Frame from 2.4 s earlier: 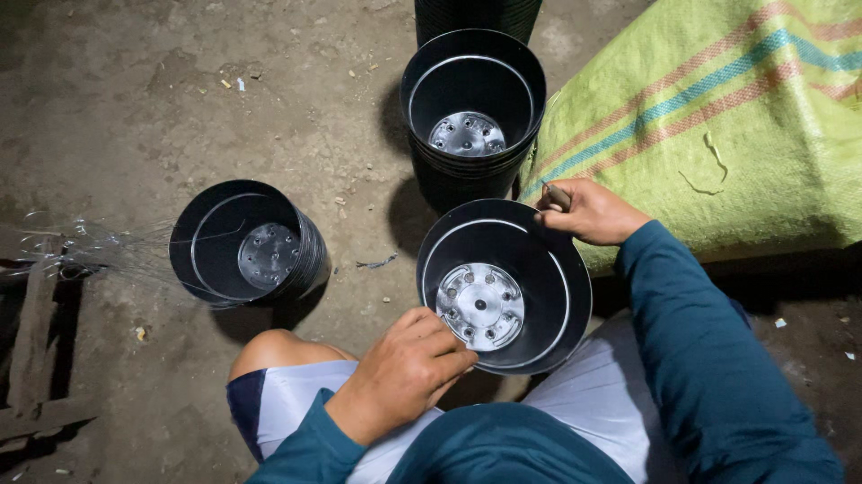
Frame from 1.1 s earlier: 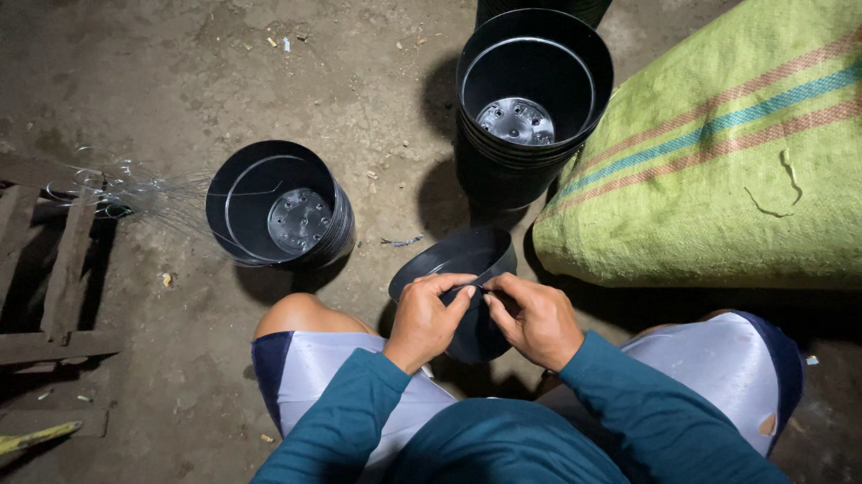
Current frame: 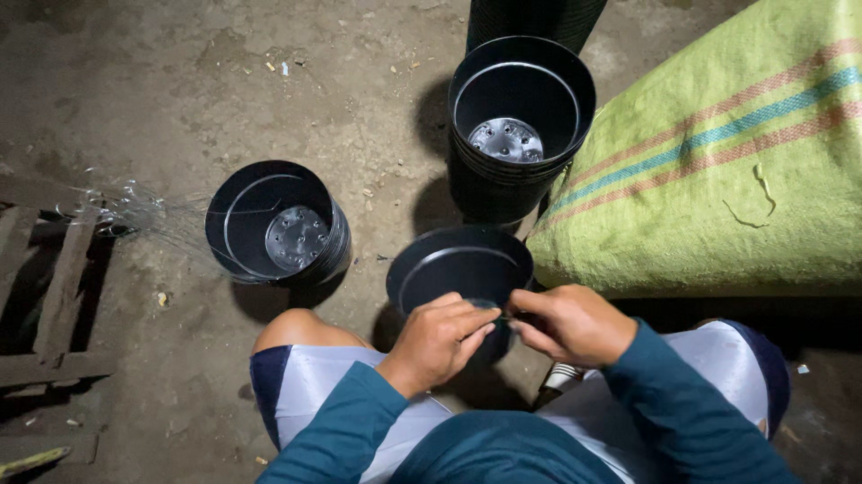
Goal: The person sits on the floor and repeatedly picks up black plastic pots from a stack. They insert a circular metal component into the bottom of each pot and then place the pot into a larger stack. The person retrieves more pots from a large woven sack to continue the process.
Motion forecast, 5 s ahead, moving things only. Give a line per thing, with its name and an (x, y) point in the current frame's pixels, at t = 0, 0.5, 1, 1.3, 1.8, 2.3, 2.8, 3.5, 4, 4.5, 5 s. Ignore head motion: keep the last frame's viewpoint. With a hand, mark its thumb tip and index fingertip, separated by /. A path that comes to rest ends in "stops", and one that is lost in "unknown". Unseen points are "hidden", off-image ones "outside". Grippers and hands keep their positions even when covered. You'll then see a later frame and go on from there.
black plastic pot: (459, 285) (489, 72) (528, 99) (518, 105) (506, 112) (501, 115) (498, 113) (486, 108) stops
yellow-green woven sack: (714, 168) (714, 168) (714, 168) (714, 168) (714, 168) (714, 168) (714, 168) (714, 168) (714, 168) (714, 168) outside
small metal hand tool: (510, 317) (617, 283) (609, 294) (604, 296) (595, 301) (593, 297) (594, 308) hidden hidden hidden (814, 288)
left hand: (480, 323)/(486, 306) (505, 217)/(524, 181) (552, 157)/(543, 118) (603, 110)/(562, 38) (587, 94)/(535, 40) (584, 109)/(533, 51) (550, 104)/(516, 54) (494, 190)/(484, 118) (543, 260)/(546, 189) (655, 271)/(685, 210) (725, 221)/(814, 176)
right hand: (526, 329)/(522, 316) (612, 293)/(615, 277) (603, 302)/(607, 290) (592, 308)/(597, 295) (592, 307)/(591, 292) (590, 309)/(593, 295) (596, 320)/(598, 307) (805, 337)/(791, 334) (678, 428)/(676, 437) (816, 302)/(820, 299) (812, 288)/(818, 271)

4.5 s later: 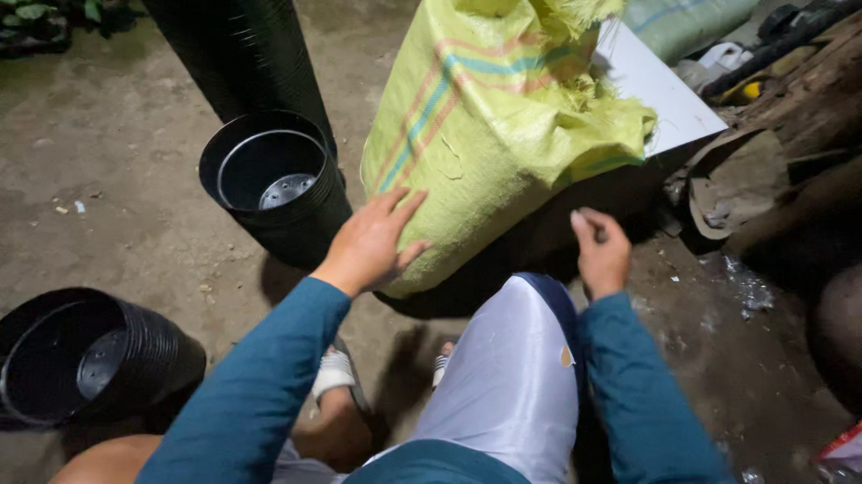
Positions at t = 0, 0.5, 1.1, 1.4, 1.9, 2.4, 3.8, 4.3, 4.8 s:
yellow-green woven sack: (492, 128) (487, 112) (493, 120) (485, 126) (492, 122) (485, 107) (489, 145) (490, 155) (479, 137)
small metal hand tool: hidden (535, 218) (501, 229) (495, 233) (586, 209) hidden hidden hidden hidden
left hand: (426, 250)/(423, 196) (457, 193)/(482, 142) (438, 160)/(437, 158) (412, 181)/(409, 182) (443, 152)/(443, 133) (470, 167)/(488, 149) (455, 61)/(466, 43) (409, 99)/(419, 61) (486, 169)/(482, 115)
right hand: (575, 226)/(580, 222) (536, 218)/(531, 205) (502, 229)/(500, 216) (490, 222)/(496, 219) (569, 199)/(578, 194) (589, 180)/(603, 173) (554, 282)/(559, 264) (544, 285)/(555, 279) (535, 223)/(554, 183)

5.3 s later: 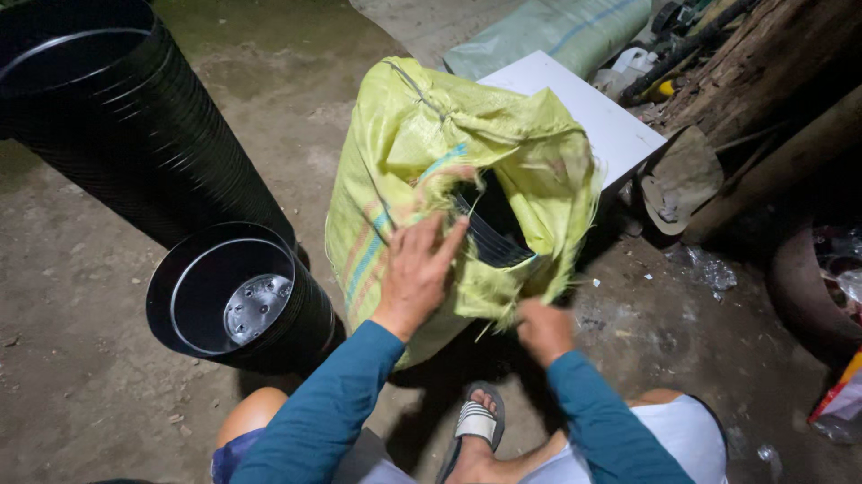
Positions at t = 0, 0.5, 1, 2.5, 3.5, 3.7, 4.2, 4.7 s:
short stack of black pots: hidden hidden hidden hidden (450, 214) (448, 224) (450, 228) (592, 184)
small metal hand tool: hidden (580, 275) (572, 245) (492, 232) (479, 240) hidden hidden hidden
left hand: (451, 256)/(463, 217) (529, 274)/(539, 236) (495, 264)/(475, 227) (424, 306)/(423, 272) (434, 298)/(414, 285) (425, 266)/(410, 267) (446, 286)/(413, 278) (450, 275)/(416, 268)
right hand: (525, 324)/(520, 307) (558, 267)/(571, 257) (554, 236)/(558, 239) (475, 249)/(474, 234) (462, 259)/(468, 229) (461, 268)/(470, 238) (465, 260)/(472, 238) (644, 212)/(643, 189)

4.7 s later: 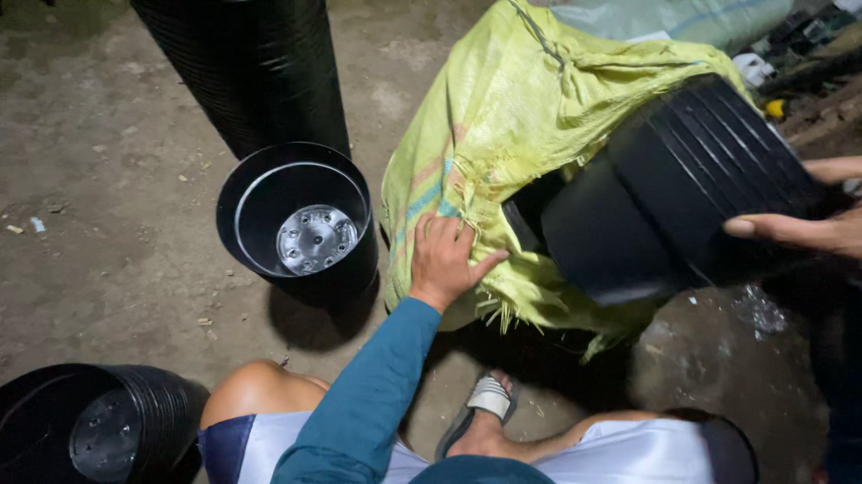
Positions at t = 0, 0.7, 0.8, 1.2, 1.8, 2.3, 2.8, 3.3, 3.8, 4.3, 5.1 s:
yellow-green woven sack: (532, 168) (557, 167) (562, 172) (562, 212) stops
short stack of black pots: (680, 191) (614, 345) (564, 379) (452, 358) (393, 368) (408, 372) (418, 383) (431, 385) (440, 401) stops
stack of black pots with wire hangers: (94, 426) (94, 426) (94, 426) (94, 426) (94, 426) (94, 426) (94, 426) (94, 426) (95, 454) (88, 460) outside
small metal hand tool: hidden hidden hidden hidden hidden (530, 388) (513, 417) (513, 417) (527, 416) (519, 399) (511, 392)
left hand: (503, 253)/(468, 237) (486, 250)/(465, 235) (473, 254)/(458, 238) (381, 299)/(370, 295) (351, 376)/(346, 372) (360, 375)/(352, 375) (368, 380)/(362, 382) (386, 382)/(376, 390) outside (149, 479)/(141, 461) outside
right hand: (737, 234)/(740, 209) (706, 464)/(738, 442) outside/(672, 469) (487, 448)/(493, 420) (443, 409)/(440, 401) (522, 397)/(502, 374) (518, 425)/(504, 408) (517, 428)/(503, 412) (527, 430)/(517, 415) (524, 405)/(507, 400) (516, 399)/(499, 383)

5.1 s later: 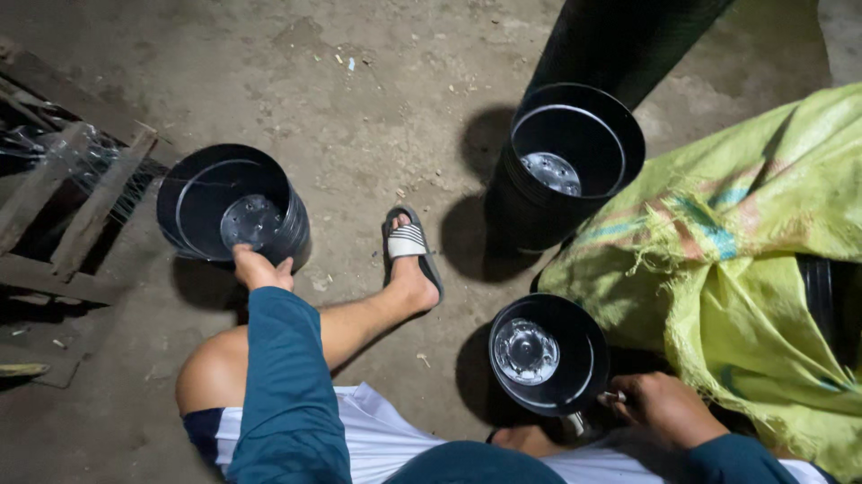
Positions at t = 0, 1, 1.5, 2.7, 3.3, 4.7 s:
short stack of black pots: (547, 355) (526, 319) (528, 308) (503, 291) (506, 289) hidden
black plastic pot: hidden hidden hidden (504, 287) (508, 284) (520, 269)
stack of black pots with wire hangers: (233, 208) (247, 189) stops
small metal hand tool: (614, 398) (617, 409) (596, 374) (555, 330) (569, 336) (556, 308)
left hand: (245, 241)/(251, 245) (500, 370)/(501, 369) (514, 368)/(517, 357) (476, 343)/(478, 335) (510, 347)/(509, 342) (533, 298)/(538, 287)
right hand: (618, 406)/(607, 384) (612, 413)/(605, 392) (581, 369)/(583, 359) (542, 323)/(551, 317) (559, 328)/(564, 322) (547, 307)/(553, 294)

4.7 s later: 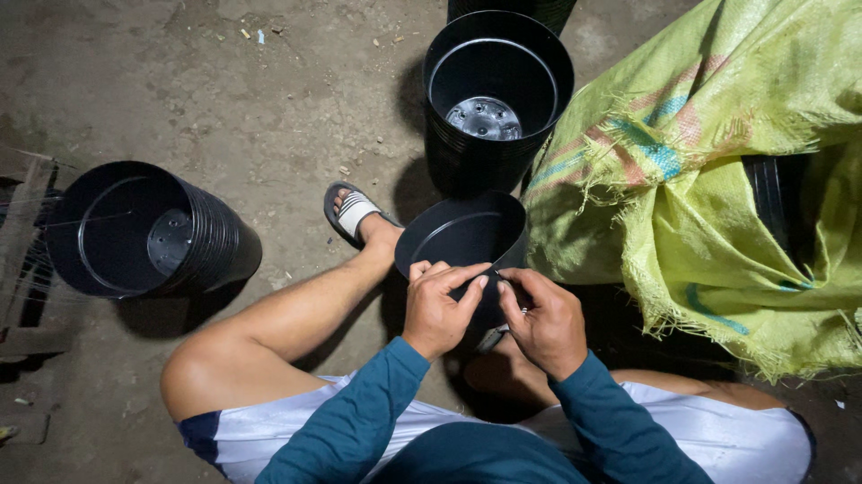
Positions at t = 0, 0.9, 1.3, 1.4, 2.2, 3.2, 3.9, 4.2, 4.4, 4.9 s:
black plastic pot: (465, 253) (451, 237) (489, 246) (501, 263) (459, 266) (454, 255) (440, 236) (471, 257) (521, 295) (508, 295)
small metal hand tool: (509, 286) (550, 272) (585, 265) (598, 256) (511, 313) (506, 310) (560, 287) (565, 268) (585, 236) (556, 222)
left hand: (484, 281)/(488, 268) (486, 290)/(491, 276) (472, 331)/(480, 316) (445, 334)/(461, 321) (471, 302)/(476, 288) (482, 312)/(491, 297) (469, 314)/(481, 295) (524, 366)/(522, 327) (487, 381)/(493, 347) (468, 382)/(484, 369)
right hand: (500, 288)/(504, 272) (542, 275)/(539, 278) (566, 274)/(567, 259) (583, 266)/(579, 251) (504, 309)/(509, 290) (499, 313)/(506, 303) (556, 292)/(547, 293) (546, 271)/(547, 269) (566, 244)/(562, 242) (544, 229)/(536, 228)

